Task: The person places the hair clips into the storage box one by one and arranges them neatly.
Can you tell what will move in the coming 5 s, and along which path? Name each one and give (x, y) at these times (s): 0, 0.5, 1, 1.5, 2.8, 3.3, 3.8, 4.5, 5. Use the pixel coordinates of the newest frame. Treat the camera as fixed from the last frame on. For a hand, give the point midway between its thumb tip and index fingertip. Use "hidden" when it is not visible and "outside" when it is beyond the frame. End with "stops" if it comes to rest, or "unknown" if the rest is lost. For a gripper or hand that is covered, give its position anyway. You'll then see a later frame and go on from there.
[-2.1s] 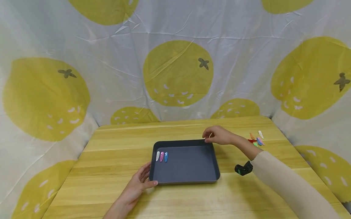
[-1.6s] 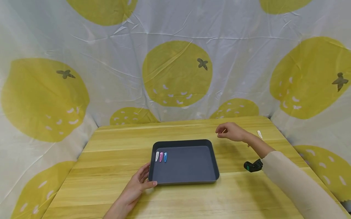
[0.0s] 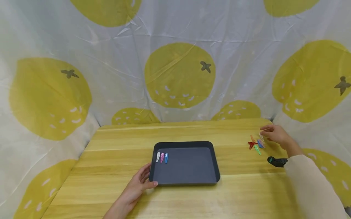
white hair clip: (262, 137) (261, 136) (262, 137) (262, 135) (235, 141) (224, 141) (208, 146) (190, 147) (178, 152)
right hand: (258, 131) (260, 135) (261, 138) (259, 135) (232, 140) (221, 142) (204, 145) (185, 145) (173, 151)

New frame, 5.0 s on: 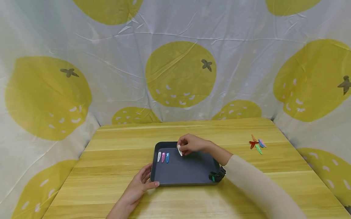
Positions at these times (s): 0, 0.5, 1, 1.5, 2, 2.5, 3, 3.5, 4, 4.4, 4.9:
white hair clip: (180, 150) (173, 157) stops
right hand: (175, 149) (169, 156) (167, 155) (167, 156) (169, 153) (178, 147) (193, 141) (214, 134) (226, 131) (236, 130) (250, 132)

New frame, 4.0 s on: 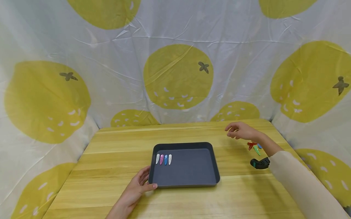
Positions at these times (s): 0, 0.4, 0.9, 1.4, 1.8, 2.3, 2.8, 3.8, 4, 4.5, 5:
pink hair clip: (260, 144) (260, 144) (260, 144) (260, 144) (259, 143) (258, 140) (248, 138) (230, 138) (227, 137) (215, 137) (202, 140)
right hand: (223, 133) (234, 131) (248, 133) (256, 142) (256, 143) (253, 137) (244, 136) (227, 136) (223, 136) (211, 136) (198, 138)

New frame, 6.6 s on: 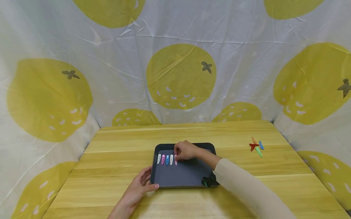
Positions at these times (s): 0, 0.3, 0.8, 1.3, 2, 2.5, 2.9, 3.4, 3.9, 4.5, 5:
right hand: (172, 158) (172, 158) (172, 159) (173, 158) (185, 152) (196, 149) (203, 146) (216, 141) (230, 138) (248, 137) (259, 144)

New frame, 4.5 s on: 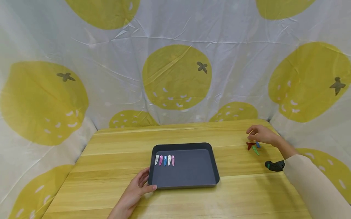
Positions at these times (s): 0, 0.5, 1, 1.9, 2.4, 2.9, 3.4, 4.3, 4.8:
blue hair clip: (258, 145) (258, 143) (257, 141) (250, 139) (238, 138) (224, 137) (211, 139) (189, 147) (179, 158)
right hand: (244, 136) (255, 142) (256, 145) (247, 139) (236, 138) (222, 137) (208, 138) (184, 146) (174, 155)

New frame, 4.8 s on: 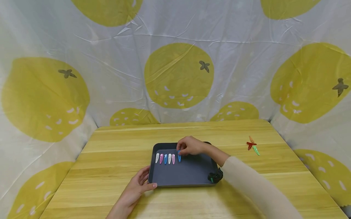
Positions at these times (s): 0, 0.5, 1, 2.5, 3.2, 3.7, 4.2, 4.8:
right hand: (175, 154) (173, 157) (172, 157) (202, 145) (231, 141) (248, 144) (251, 149) (251, 146)

